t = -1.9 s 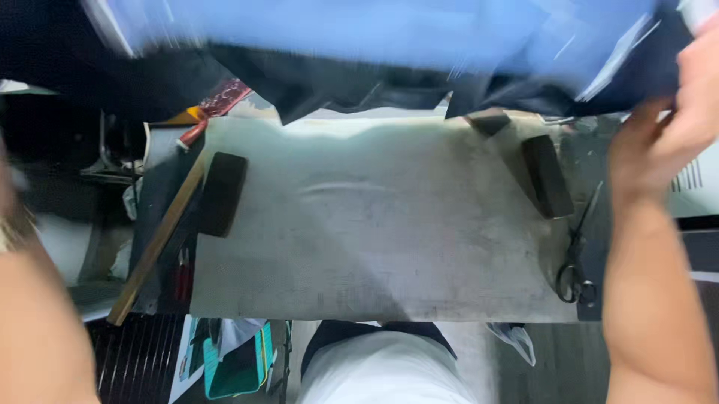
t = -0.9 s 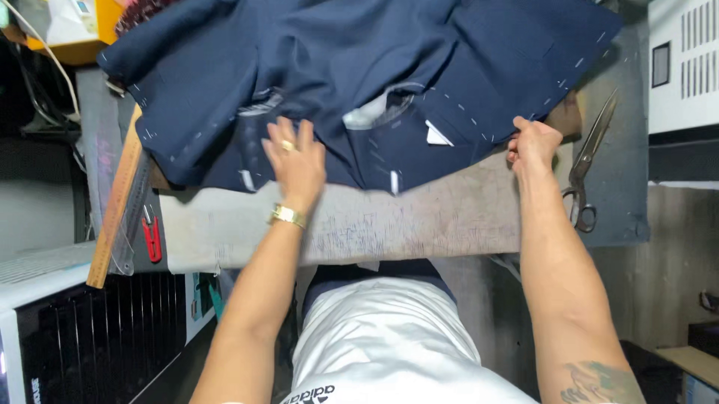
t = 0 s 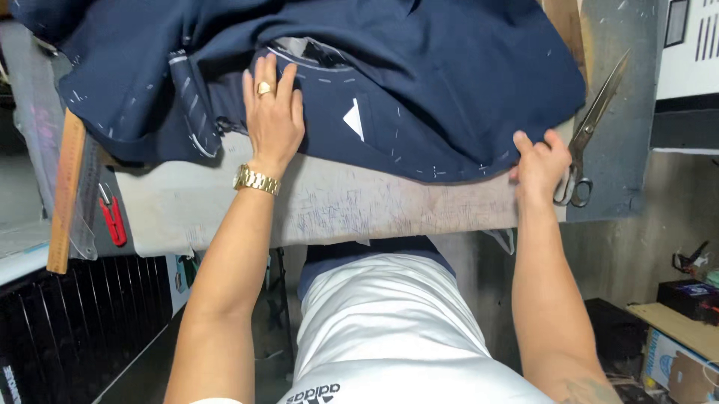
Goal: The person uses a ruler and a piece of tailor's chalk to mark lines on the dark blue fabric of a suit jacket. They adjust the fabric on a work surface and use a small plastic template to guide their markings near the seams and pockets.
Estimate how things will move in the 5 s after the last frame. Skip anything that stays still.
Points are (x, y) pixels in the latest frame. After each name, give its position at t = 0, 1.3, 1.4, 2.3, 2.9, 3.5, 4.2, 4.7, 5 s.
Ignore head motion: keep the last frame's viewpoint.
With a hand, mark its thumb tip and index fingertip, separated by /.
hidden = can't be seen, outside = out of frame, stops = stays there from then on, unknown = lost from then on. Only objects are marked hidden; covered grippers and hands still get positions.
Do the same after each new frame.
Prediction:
dark blue suit jacket: (315, 62) (345, 100) (345, 102) (353, 73) (353, 73) (353, 73) (353, 73) (353, 73) (379, 77)
left hand: (293, 91)/(290, 65) (305, 188)/(295, 204) (304, 188)/(293, 204) (123, 87)/(132, 89) outside outside (295, 226)/(295, 233) (298, 193)/(282, 191) (302, 181)/(292, 180)
right hand: (520, 134)/(546, 134) (405, 202)/(405, 197) (419, 203)/(420, 199) (289, 137)/(290, 131) (314, 128)/(320, 129) (328, 141)/(335, 137) (332, 180)/(324, 171) (335, 180)/(334, 174) (321, 181)/(325, 179)

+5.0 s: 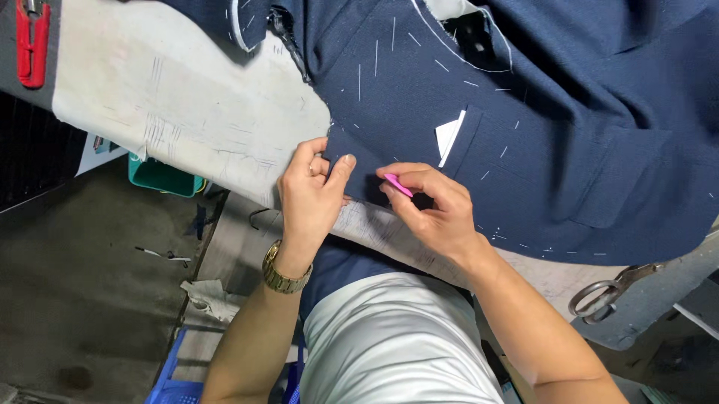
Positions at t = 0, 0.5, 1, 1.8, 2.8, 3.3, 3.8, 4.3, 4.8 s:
dark blue suit jacket: (494, 73) (499, 73) (497, 77) (493, 81) (488, 78) (488, 82) outside stops
pink tailor's chalk: (398, 185) (389, 132) (368, 135) (354, 132) (351, 132) (429, 172) (463, 216) (452, 209) (448, 208)
left hand: (347, 158)/(333, 146) (340, 151)/(335, 146) (336, 142)/(337, 154) (337, 141)/(336, 154) (336, 139)/(334, 151) (338, 143)/(332, 148) (428, 212)/(435, 205) stops
right hand: (383, 187)/(391, 188) (385, 142)/(384, 133) (369, 144)/(369, 135) (360, 136)/(357, 131) (357, 136)/(354, 132) (426, 174)/(430, 174) (461, 217)/(465, 215) (456, 214)/(455, 213) (453, 213)/(452, 212)

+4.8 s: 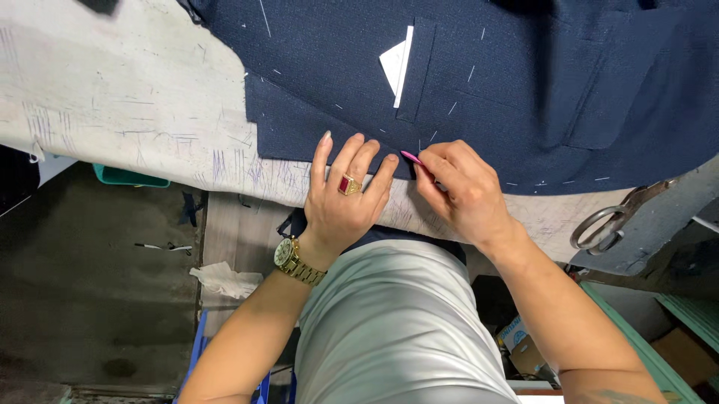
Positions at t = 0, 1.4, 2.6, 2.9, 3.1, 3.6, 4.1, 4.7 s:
pink tailor's chalk: (411, 157) (329, 120) (336, 144) (360, 147) (375, 164) (399, 211) (455, 211) (420, 214)
clear plastic straight ruler: hidden outside outside outside outside (254, 131) (391, 157) (355, 145)
left hand: (389, 172)/(396, 157) outside outside outside outside (270, 136)/(272, 132) (375, 171)/(373, 154) (338, 181)/(336, 140)
right hand: (418, 163)/(416, 162) (324, 142)/(331, 134) (331, 153)/(340, 152) (351, 157)/(363, 156) (368, 169)/(375, 162) (392, 213)/(394, 201) (450, 215)/(450, 209) (414, 216)/(420, 217)

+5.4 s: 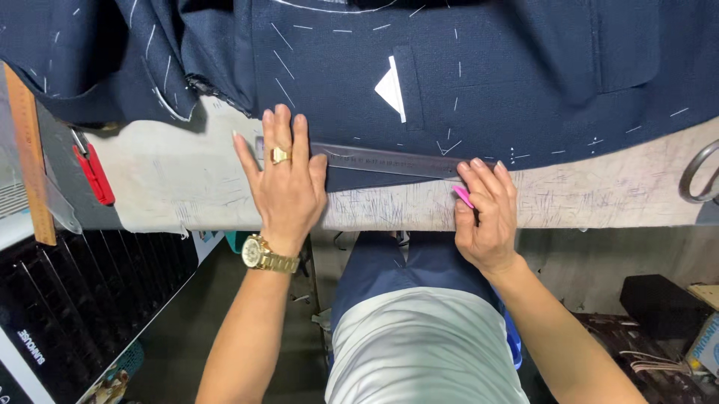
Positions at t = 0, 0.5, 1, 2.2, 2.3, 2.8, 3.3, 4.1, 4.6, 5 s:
left hand: (323, 152)/(304, 115) (351, 190)/(345, 163) (355, 188)/(355, 162) stops

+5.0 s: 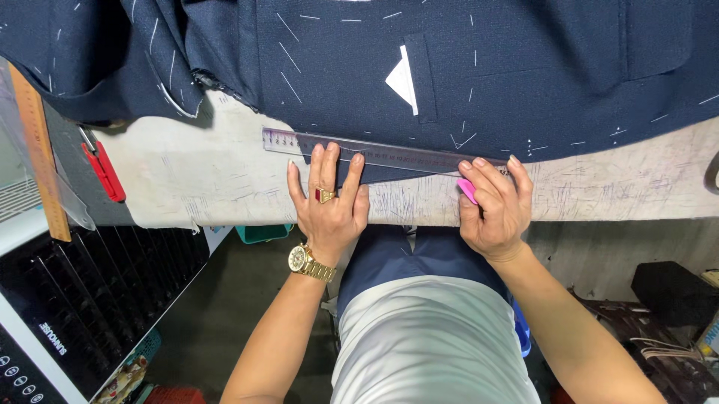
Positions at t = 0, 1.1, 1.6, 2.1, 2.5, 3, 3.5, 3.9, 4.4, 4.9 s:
pink tailor's chalk: (467, 191) (468, 192) (332, 144) (292, 130) (290, 130) (303, 129) (335, 138) (380, 139) (449, 148) (546, 136)
clear plastic straight ruler: (386, 156) (381, 158) (349, 161) (337, 171) (342, 162) (341, 167) (353, 169) (356, 160) stops
left hand: (362, 185)/(364, 157) (410, 161)/(363, 153) (385, 168)/(358, 165) (378, 178)/(335, 152) (390, 170)/(339, 149) (389, 175)/(337, 147) (379, 172)/(349, 158) (393, 165)/(353, 160) (401, 163)/(356, 157) (372, 161)/(338, 149)
right hand: (460, 192)/(467, 194) (462, 196)/(467, 194) (337, 153)/(333, 143) (296, 134)/(296, 129) (294, 135)/(302, 137) (309, 133)/(314, 132) (340, 139)/(344, 141) (394, 146)/(384, 135) (462, 155)/(452, 146) (550, 149)/(549, 135)

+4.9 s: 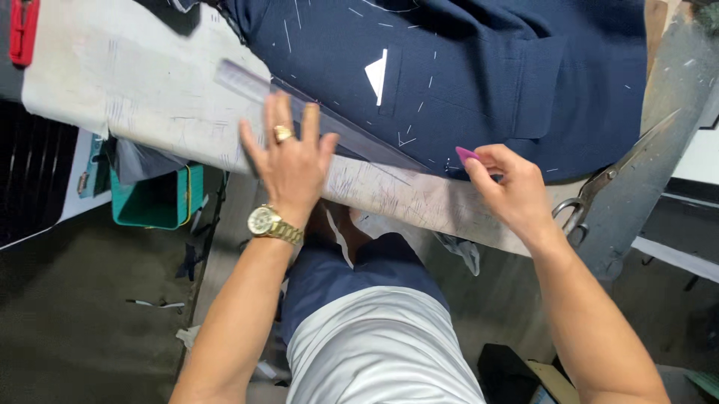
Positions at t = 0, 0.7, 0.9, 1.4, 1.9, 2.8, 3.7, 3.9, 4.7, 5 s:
pink tailor's chalk: (466, 155) (328, 110) (288, 142) (326, 114) (302, 139) (232, 107) (227, 116) stops
clear plastic straight ruler: (321, 123) (275, 79) (252, 94) (243, 89) (284, 111) (278, 119) stops
left hand: (335, 131)/(311, 107) (270, 116)/(251, 115) (243, 127)/(226, 126) (237, 107)/(234, 87) (277, 132)/(284, 117) (229, 111)/(233, 103) (233, 119)/(227, 104) stops
right hand: (467, 164)/(468, 156) (328, 122)/(324, 100) (293, 137)/(289, 132) (335, 121)/(333, 120) (308, 137)/(307, 134) (270, 117)/(277, 94) (271, 126)/(280, 98) stops

